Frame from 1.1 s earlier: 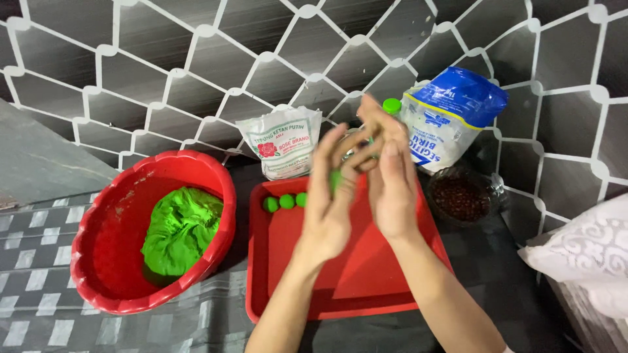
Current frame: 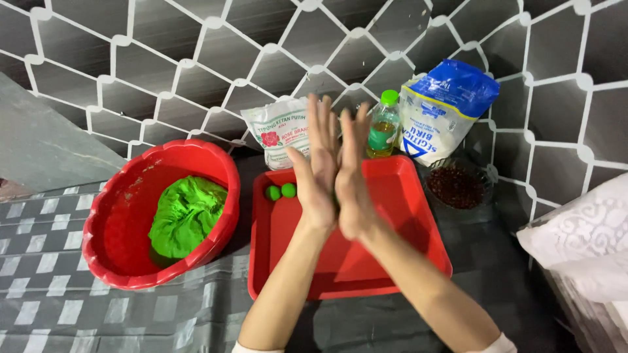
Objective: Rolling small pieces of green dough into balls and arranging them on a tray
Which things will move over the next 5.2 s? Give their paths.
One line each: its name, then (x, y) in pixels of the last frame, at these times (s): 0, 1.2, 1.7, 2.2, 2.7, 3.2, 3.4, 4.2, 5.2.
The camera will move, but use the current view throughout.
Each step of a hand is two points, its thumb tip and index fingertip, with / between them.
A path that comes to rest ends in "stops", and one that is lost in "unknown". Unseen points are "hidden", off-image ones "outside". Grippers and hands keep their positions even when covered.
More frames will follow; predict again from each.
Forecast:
small green dough piece: (336, 199) (332, 188) (333, 186) (337, 188) (321, 187) (336, 162) (320, 177) (346, 192) (389, 172)
left hand: (310, 155)/(326, 110) (292, 146)/(340, 106) (284, 142)/(336, 107) (299, 146)/(333, 132) (262, 140)/(320, 104) (275, 136)/(331, 120) (269, 138)/(331, 114) (312, 157)/(355, 107) (386, 159)/(378, 134)
right hand: (333, 152)/(356, 96) (367, 114)/(378, 78) (362, 122)/(370, 93) (358, 124)/(360, 103) (327, 192)/(308, 165) (326, 176)/(325, 157) (319, 186)/(310, 166) (362, 113)/(359, 90) (423, 118)/(411, 103)

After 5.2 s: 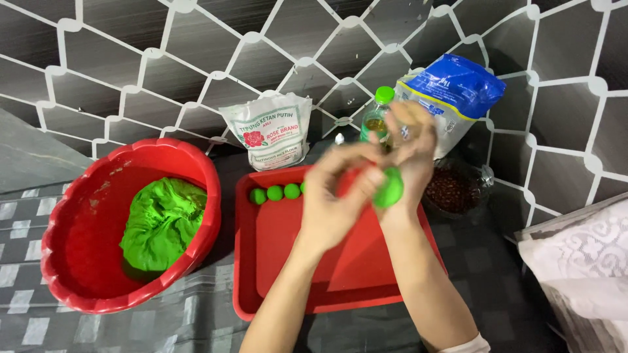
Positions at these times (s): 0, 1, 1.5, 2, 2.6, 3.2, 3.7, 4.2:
small green dough piece: (388, 187) (346, 162) (300, 174) (331, 208) (306, 190) (325, 204) (343, 229) (343, 231)
left hand: (386, 177)/(378, 148) (333, 151)/(331, 134) (238, 152)/(280, 113) (246, 156)/(321, 105) (235, 151)/(293, 104) (238, 139)/(285, 126) (248, 139)/(252, 125) (241, 135)/(243, 127)
right hand: (425, 128)/(411, 107) (373, 120)/(359, 111) (303, 180)/(295, 160) (351, 157)/(364, 109) (315, 190)/(299, 150) (323, 199)/(314, 191) (319, 181)/(332, 169) (319, 188)/(328, 184)

